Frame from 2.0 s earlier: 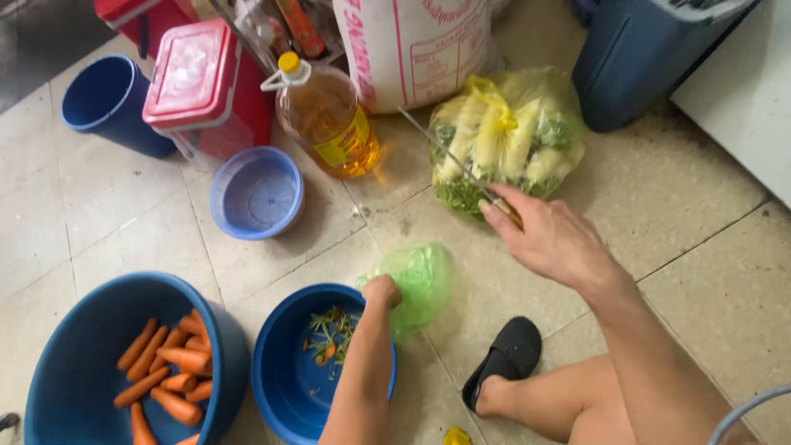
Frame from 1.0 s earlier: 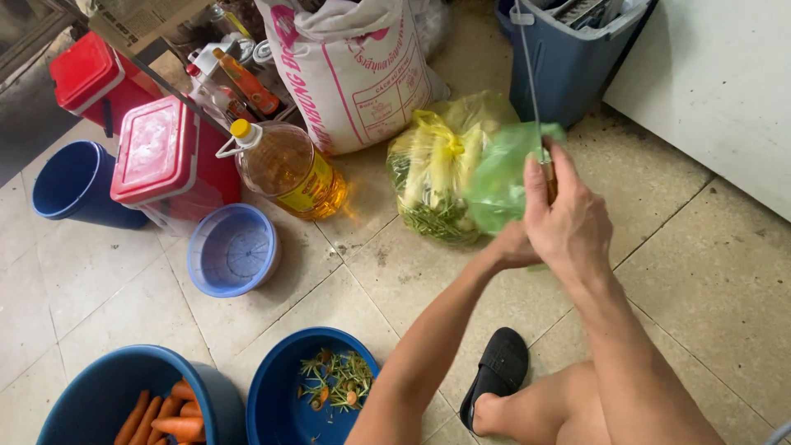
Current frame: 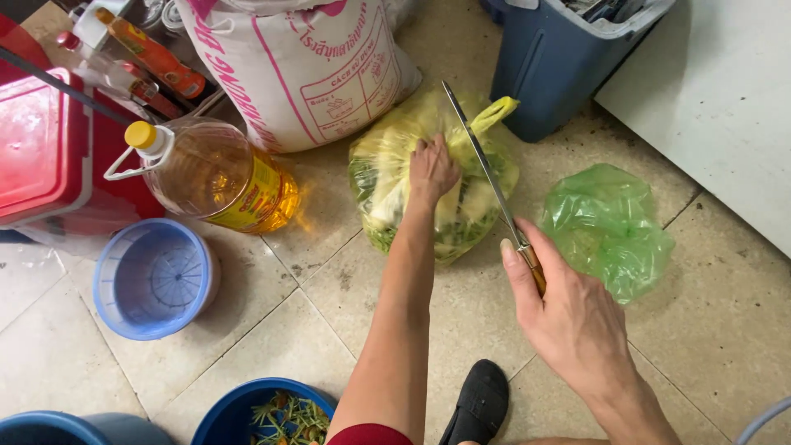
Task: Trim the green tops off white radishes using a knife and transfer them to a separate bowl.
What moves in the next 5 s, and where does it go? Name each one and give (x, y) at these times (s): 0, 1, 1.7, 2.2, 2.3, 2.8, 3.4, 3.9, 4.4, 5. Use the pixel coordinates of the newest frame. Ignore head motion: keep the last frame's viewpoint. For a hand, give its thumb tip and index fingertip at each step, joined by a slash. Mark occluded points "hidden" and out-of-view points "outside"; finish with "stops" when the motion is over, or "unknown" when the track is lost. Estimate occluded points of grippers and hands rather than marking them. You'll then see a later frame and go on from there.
knife with wooden handle: (489, 180) (396, 203) (360, 281) (359, 266) (339, 245) (368, 265) (417, 251) (431, 277) (436, 273) (406, 290)
yellow plastic bag of radishes: (430, 173) (393, 290) (380, 348) (386, 325) (383, 313) (397, 415) (400, 330) (384, 319) (380, 326) (407, 309)
left hand: (455, 160)/(439, 146) (416, 282)/(401, 268) (375, 320)/(377, 299) (407, 308)/(381, 316) (398, 296)/(384, 301) (275, 304)/(291, 290) (423, 330)/(396, 305) (396, 346)/(379, 326) (333, 403)/(337, 374) (439, 365)/(449, 356)
right hand: (500, 251)/(524, 223) (424, 276)/(439, 231) (375, 333)/(395, 281) (381, 325)/(399, 272) (378, 317)/(396, 265) (389, 325)/(406, 275) (415, 300)/(429, 295) (424, 303)/(429, 291) (424, 322)/(436, 312) (421, 329)/(425, 325)

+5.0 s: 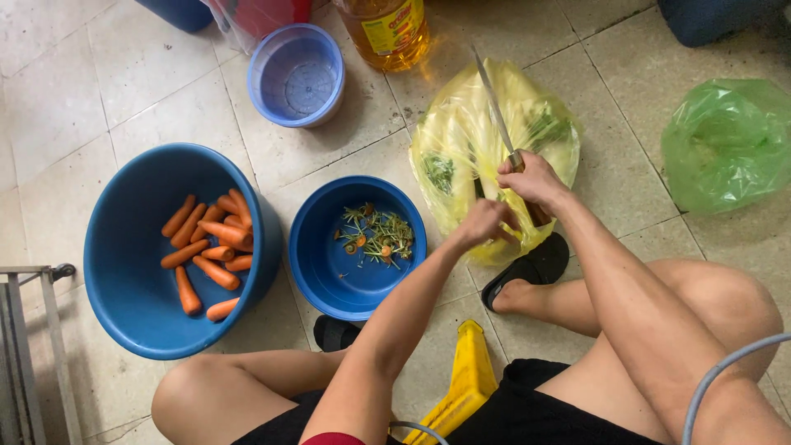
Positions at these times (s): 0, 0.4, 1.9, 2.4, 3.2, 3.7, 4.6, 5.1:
knife with wooden handle: (504, 133) (567, 148) (547, 73) (533, 59) (336, 209) (310, 244) (327, 245) (350, 188)
yellow plastic bag of radishes: (494, 158) (499, 150) (484, 147) (489, 156) (456, 170) stops
white radish: hidden hidden (446, 142) (450, 163) (201, 255) (282, 263) (256, 272) (275, 276)
left hand: (504, 219)/(513, 219) (434, 100)/(405, 70) (482, 156)/(463, 161) (485, 171)/(464, 168) (208, 239)/(207, 235) (299, 266)/(285, 254) (281, 267)/(268, 262) (234, 326)/(254, 260)
right hand: (504, 174)/(509, 171) (546, 190)/(551, 186) (524, 123)/(531, 112) (517, 114)/(521, 102) (363, 259)/(367, 221) (349, 278)/(344, 250) (332, 261)/(340, 257) (326, 226)/(347, 213)

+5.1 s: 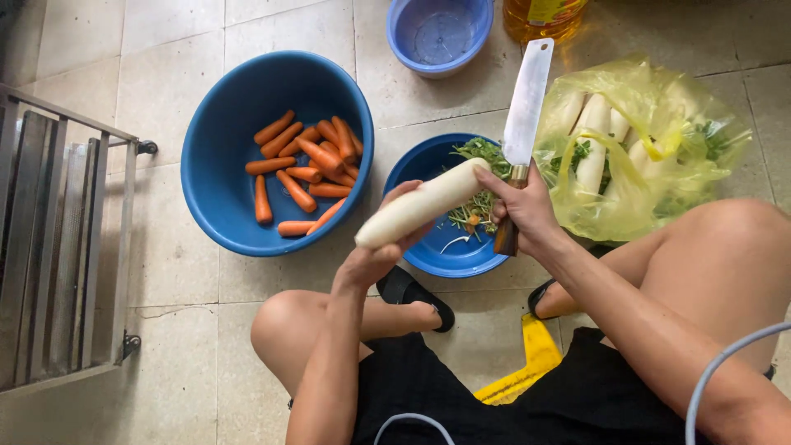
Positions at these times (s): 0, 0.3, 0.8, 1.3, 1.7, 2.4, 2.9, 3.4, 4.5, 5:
knife with wooden handle: (520, 138) (510, 129) (433, 212) (437, 203) (434, 206) (437, 205) (441, 207) (463, 211) (769, 46) outside
white radish: (423, 204) (427, 230) (381, 232) (385, 229) (393, 224) (395, 219) (399, 223) (322, 224) (252, 137) (252, 137)
white radish: (593, 146) (593, 146) (593, 146) (593, 146) (593, 146) (593, 146) (593, 146) (593, 146) (591, 136) (605, 122)
left hand: (397, 238)/(412, 181) (438, 235)/(439, 203) (413, 233)/(395, 219) (413, 238)/(401, 224) (415, 235)/(403, 224) (413, 234)/(399, 222) (417, 237)/(406, 223) (313, 209)/(321, 207) (593, 178)/(587, 177) (592, 175)/(623, 154)
right hand: (484, 170)/(498, 164) (468, 190)/(487, 164) (459, 241)/(454, 213) (462, 240)/(458, 213) (461, 244)/(457, 213) (463, 243)/(459, 211) (461, 232)/(459, 216) (467, 226)/(468, 219) (759, 40)/(751, 28) (782, 46)/(763, 62)

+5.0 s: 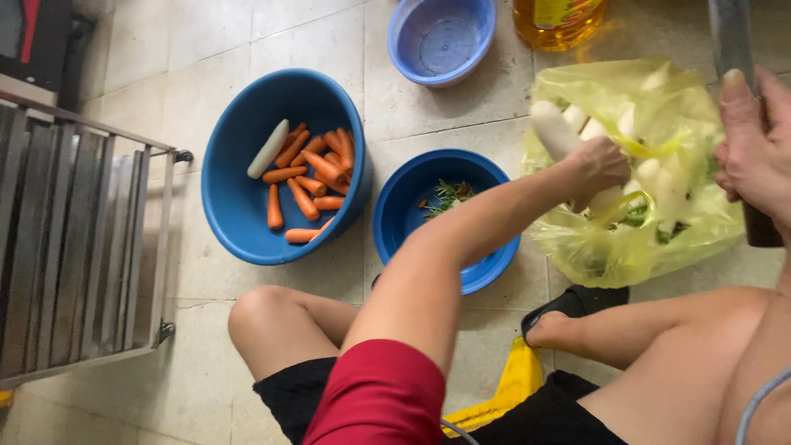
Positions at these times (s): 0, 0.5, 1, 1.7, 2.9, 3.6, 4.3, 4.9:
knife with wooden handle: (737, 80) (586, 113) (381, 218) (398, 230) (399, 223) (427, 203) (664, 85) (708, 41)
white radish: (573, 151) (408, 202) (357, 218) (359, 214) (328, 196) (308, 224) (315, 197) (315, 197)
large white radish: hidden hidden (507, 140) (507, 140) (507, 140) (507, 140) (549, 140) (560, 146)
left hand: (572, 202)/(606, 181) (439, 217)/(441, 181) (379, 234)/(366, 219) (373, 228)/(366, 219) (304, 194)/(301, 186) (285, 212)/(293, 201) (561, 171)/(577, 158) (565, 171)/(549, 161)
right hand: (716, 89)/(712, 101) (580, 137)/(595, 119) (399, 268)/(405, 236) (408, 260)/(411, 233) (408, 263)/(418, 236) (429, 228)/(440, 213) (661, 96)/(675, 81) (709, 69)/(713, 62)

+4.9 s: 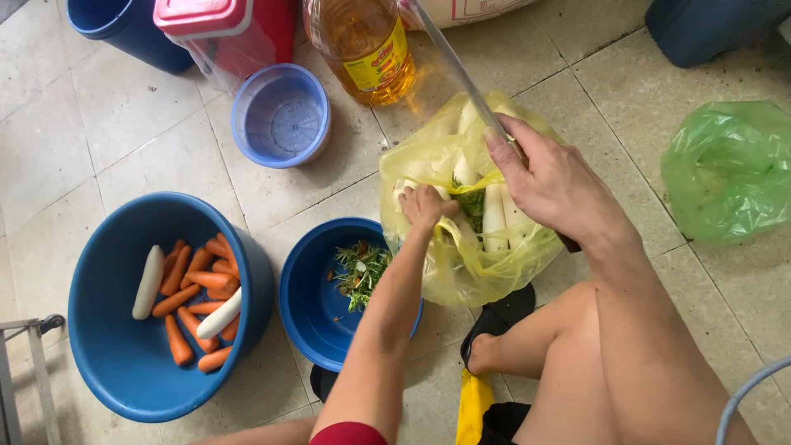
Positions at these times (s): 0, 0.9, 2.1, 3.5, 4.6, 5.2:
knife with wooden handle: (482, 111) (300, 287) (328, 340) (328, 324) (303, 277) (288, 297)
large white radish: (426, 204) (210, 441) (216, 424) (162, 424) outside (241, 436)
left hand: (450, 210)/(434, 204) (229, 346)/(264, 331) (301, 366)/(286, 347) (252, 355)/(232, 343) (259, 363)/(303, 349) (269, 324)/(308, 326)
right hand: (489, 139)/(498, 121) (341, 349)/(298, 268) (340, 363)/(337, 340) (344, 358)/(346, 327) (308, 348)/(304, 298) (317, 332)/(311, 291)

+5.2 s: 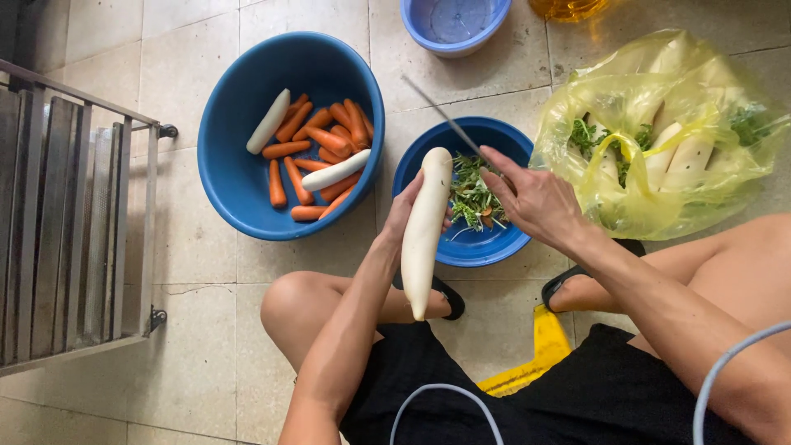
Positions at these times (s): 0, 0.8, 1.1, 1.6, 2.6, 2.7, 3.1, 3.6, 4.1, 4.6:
knife with wooden handle: (467, 140) (478, 117) (479, 132) (490, 104) (608, 94) (559, 124) (486, 139) (475, 167) (506, 150) (731, 32)
large white radish: (425, 231) (445, 251) (448, 255) (444, 240) (328, 185) (330, 175) (359, 154) (373, 173) (336, 182) (313, 109)
left hand: (418, 169)/(449, 186) (465, 189)/(487, 220) (464, 189)/(490, 220) (451, 164)/(481, 184) (315, 171)/(329, 173) (314, 166)/(336, 173) (390, 137)/(387, 126) (409, 150)/(398, 145) (351, 177)/(354, 180) (436, 105)/(434, 90)
right hand: (484, 182)/(490, 142) (480, 178)/(493, 138) (481, 181)/(489, 151) (478, 158)/(486, 148) (586, 132)/(591, 125) (554, 157)/(555, 153) (499, 185)/(498, 153) (499, 218)/(498, 184) (511, 172)/(510, 153) (718, 38)/(702, 39)

